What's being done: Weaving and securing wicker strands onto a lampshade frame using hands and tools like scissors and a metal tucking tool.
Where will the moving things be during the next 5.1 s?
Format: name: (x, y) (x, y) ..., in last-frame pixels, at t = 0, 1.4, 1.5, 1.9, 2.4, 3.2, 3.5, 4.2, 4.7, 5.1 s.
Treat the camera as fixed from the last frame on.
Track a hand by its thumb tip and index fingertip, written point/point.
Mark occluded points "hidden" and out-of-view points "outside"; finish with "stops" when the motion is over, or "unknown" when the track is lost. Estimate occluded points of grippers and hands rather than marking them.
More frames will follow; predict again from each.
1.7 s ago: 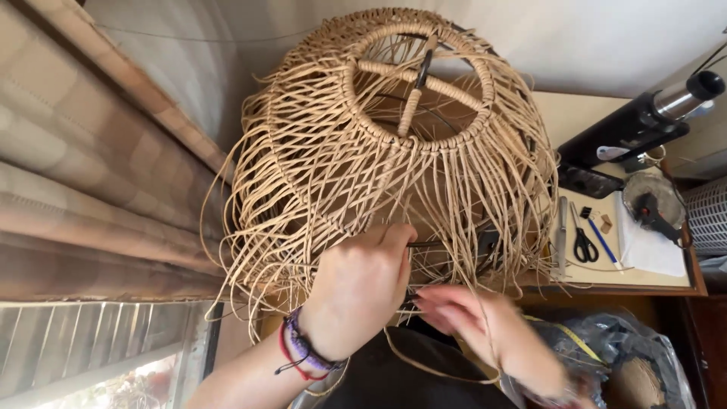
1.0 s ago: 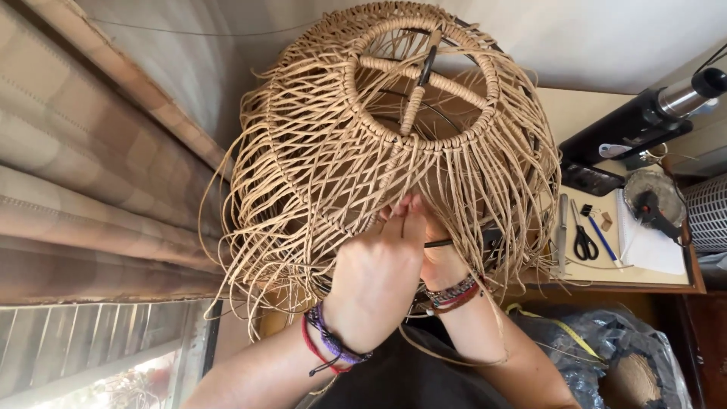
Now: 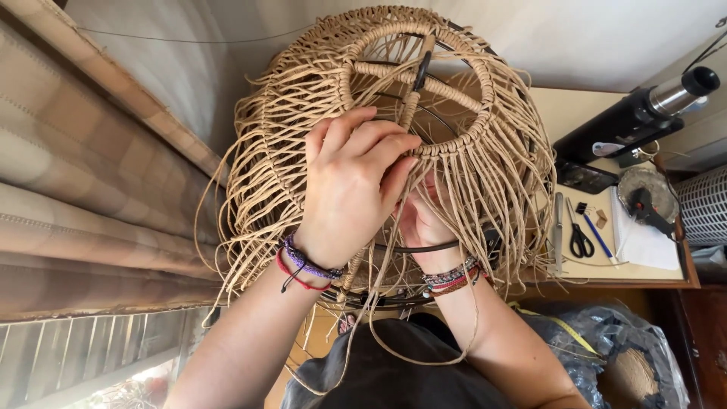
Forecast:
long wicker weaving strand: (475, 309) (468, 285) (478, 266) (498, 238) (484, 241) (561, 157) (451, 231) (510, 194) (550, 285) (436, 264)
left hand: (412, 155)/(418, 143) (433, 281)/(444, 264) (462, 333)/(469, 316) (389, 292)/(403, 282) (418, 153)/(426, 139) (419, 158)/(420, 145) stops
right hand: (403, 186)/(412, 159) (500, 274)/(488, 257) (494, 230)/(491, 208) (489, 191)/(471, 190) (461, 268)/(455, 259) (570, 185)/(548, 166) (441, 147)/(432, 130) (501, 213)/(489, 196) (562, 281)/(487, 281) (428, 299)/(422, 305)

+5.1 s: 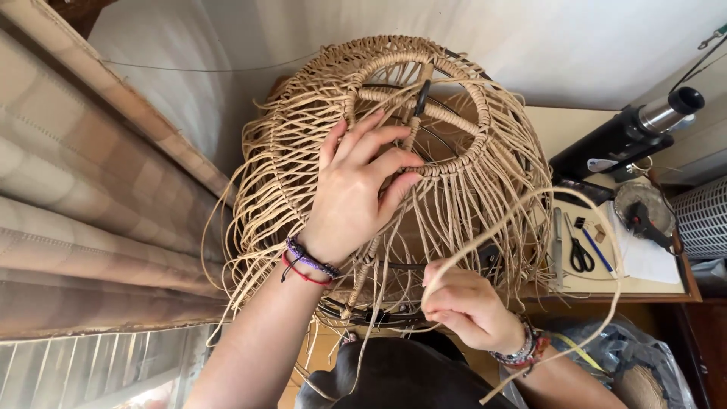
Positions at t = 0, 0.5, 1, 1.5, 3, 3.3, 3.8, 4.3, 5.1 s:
black binder clip: (579, 222) (579, 222) (579, 222) (579, 222) hidden hidden (670, 207) (477, 151) (436, 162)
long wicker weaving strand: (437, 278) (406, 309) (391, 307) hidden hidden hidden hidden hidden hidden
left hand: (420, 174)/(421, 165) (408, 167)/(415, 163) (395, 181)/(421, 165) (510, 268)/(528, 253) (636, 240)/(655, 228) (623, 244)/(647, 230) (625, 252)/(652, 230) (465, 241)/(447, 201) (426, 252)/(413, 234)
right hand: (431, 313)/(424, 319) (423, 321)/(413, 319) (416, 334)/(400, 322) (529, 343)/(510, 330) (576, 228)/(584, 208) (590, 223)/(602, 203) (663, 204)/(666, 193) (483, 138)/(481, 144) (434, 145)/(447, 136)

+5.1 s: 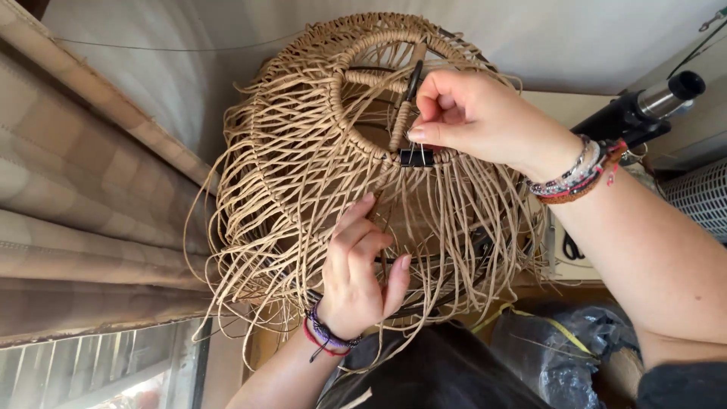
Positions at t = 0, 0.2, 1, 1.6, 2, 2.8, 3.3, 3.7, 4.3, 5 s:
black binder clip: hidden hidden hidden (367, 321) (367, 321) (367, 321) (367, 321) (370, 315) (368, 309) (544, 323)
left hand: (403, 257)/(389, 237) (367, 264)/(371, 260) (387, 307)/(377, 286) (350, 285)/(357, 302) (355, 285)/(372, 303) (359, 285)/(368, 313) (342, 301)/(363, 307) (355, 311)/(365, 307) (352, 304)/(365, 306) (535, 342)/(549, 342)
right hand: (415, 137)/(429, 126) (431, 153)/(437, 133) (460, 299)/(439, 282) (464, 291)/(453, 269) (453, 292)/(452, 254) (437, 286)/(443, 268) (386, 338)/(392, 325) (371, 327)/(364, 316) (366, 326)/(371, 310) (532, 323)/(528, 323)

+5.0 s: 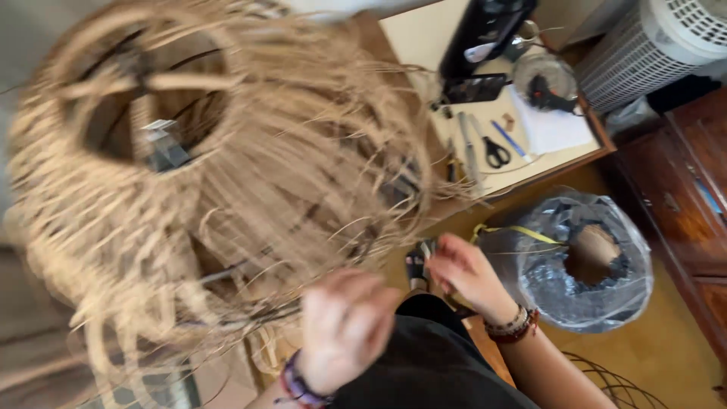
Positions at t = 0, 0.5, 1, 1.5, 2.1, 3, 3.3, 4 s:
black binder clip: (429, 259) (505, 155) (488, 133) hidden hidden hidden hidden hidden
loose wicker strand: hidden hidden hidden (471, 112) (512, 124) (396, 284) (373, 297) (363, 350)
left hand: (384, 297)/(391, 293) (491, 154)/(498, 142) (460, 69)/(445, 58) (483, 113)/(474, 117) (493, 180)/(500, 167) (373, 348)/(393, 349) (344, 345)/(350, 362) (313, 383)/(340, 384)
right hand: (428, 260)/(427, 261) (496, 162)/(496, 168) (496, 147)/(493, 149) (545, 88)/(513, 97) (514, 78)/(472, 82) (385, 207)/(375, 236) (368, 283)/(351, 313) (361, 362)/(351, 380)

